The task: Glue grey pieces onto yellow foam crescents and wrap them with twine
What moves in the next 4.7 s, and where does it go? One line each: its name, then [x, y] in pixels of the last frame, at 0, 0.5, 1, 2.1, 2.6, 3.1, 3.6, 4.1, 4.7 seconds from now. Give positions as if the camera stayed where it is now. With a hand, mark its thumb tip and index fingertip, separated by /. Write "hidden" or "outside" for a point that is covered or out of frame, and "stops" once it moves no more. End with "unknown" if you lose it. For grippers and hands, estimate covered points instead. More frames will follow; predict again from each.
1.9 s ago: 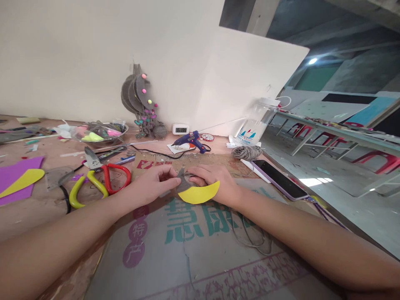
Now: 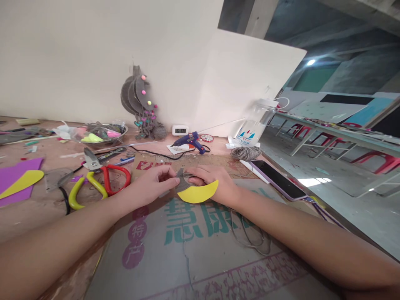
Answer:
yellow foam crescent with grey wrapped end: [196, 193] [197, 194] [192, 186] [189, 188] stops
loose strand of grey twine: [243, 227] [244, 227] [239, 216] [245, 227] stops
small metal snips: [189, 177] [189, 175] [212, 147] [188, 174] stops
right hand: [190, 181]/[186, 173] [191, 178]/[187, 171] [210, 154]/[205, 147] [189, 177]/[187, 170] stops

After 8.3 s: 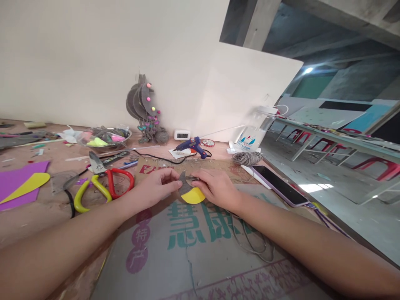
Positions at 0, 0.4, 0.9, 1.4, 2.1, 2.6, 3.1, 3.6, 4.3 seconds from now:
yellow foam crescent with grey wrapped end: [192, 194] [193, 196] [193, 196] [194, 197] [189, 181] [192, 183] [195, 184] [186, 193] [182, 199]
loose strand of grey twine: [246, 233] [247, 234] [246, 234] [246, 234] [244, 226] [244, 225] [244, 224] [245, 234] [244, 231]
small metal snips: [191, 178] [191, 179] [191, 180] [190, 180] [210, 166] [213, 165] [213, 160] [207, 197] [201, 181]
left hand: [183, 183]/[180, 184] [183, 184]/[178, 187] [183, 185]/[179, 187] [183, 185]/[180, 187] [177, 170]/[174, 173] [180, 173]/[173, 182] [181, 177]/[176, 185] [180, 174]/[182, 175] [183, 178]/[180, 185]
right hand: [193, 182]/[191, 177] [192, 183]/[190, 176] [192, 183]/[190, 178] [192, 183]/[190, 177] [201, 166]/[203, 169] [204, 163]/[207, 171] [207, 161]/[209, 170] [198, 195]/[200, 188] [191, 183]/[194, 185]

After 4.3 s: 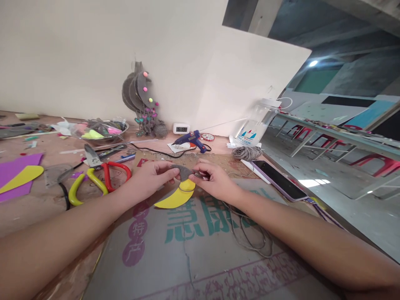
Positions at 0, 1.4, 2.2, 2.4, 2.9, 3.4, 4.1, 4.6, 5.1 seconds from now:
yellow foam crescent with grey wrapped end: [180, 193] [173, 189] stops
left hand: [181, 172]/[179, 179] [179, 172]/[175, 174] [180, 170]/[173, 175] stops
right hand: [189, 177]/[193, 179] [192, 180]/[193, 171] stops

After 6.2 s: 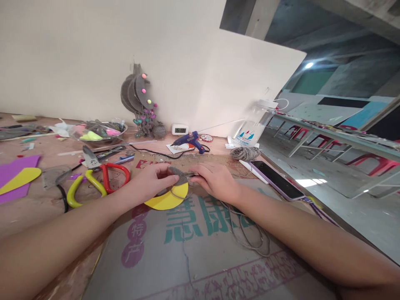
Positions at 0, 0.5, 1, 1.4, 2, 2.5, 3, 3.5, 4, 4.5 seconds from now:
yellow foam crescent with grey wrapped end: [174, 194] [175, 193] [177, 194] [177, 195] [175, 201] stops
loose strand of grey twine: [241, 227] [242, 227] [241, 226] [237, 220] [236, 221] [239, 224] stops
small metal snips: [190, 175] [191, 174] [195, 173] [196, 174] [193, 179] [189, 181] stops
left hand: [181, 177]/[179, 180] [182, 176]/[178, 181] [183, 176]/[176, 183] [181, 176]/[177, 185] [179, 175]/[174, 185] [179, 175]/[176, 184] [179, 177]/[175, 187] stops
right hand: [191, 180]/[191, 172] [192, 178]/[192, 171] [187, 178]/[187, 181] [187, 178]/[189, 183] [195, 183]/[190, 173] [193, 185]/[190, 178] stops

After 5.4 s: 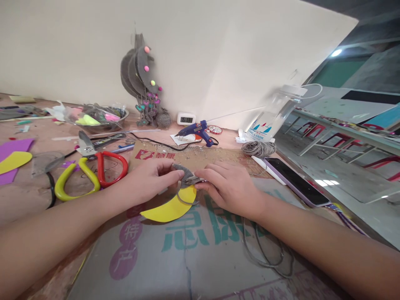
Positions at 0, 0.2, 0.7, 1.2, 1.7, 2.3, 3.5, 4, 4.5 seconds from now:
yellow foam crescent with grey wrapped end: [179, 203] [179, 204] [177, 203] [178, 203] [181, 195] [182, 193] [180, 192] [181, 194] [183, 194]
small metal snips: [195, 180] [196, 180] [194, 180] [194, 181] [208, 176] [209, 175] [208, 177] [208, 175] [207, 173]
right hand: [198, 185]/[198, 178] [198, 186]/[198, 178] [198, 184]/[197, 178] [198, 184]/[198, 178] [194, 179]/[196, 182] [195, 177]/[198, 182] [196, 179]/[197, 183] [194, 177]/[197, 183] [196, 175]/[198, 182]

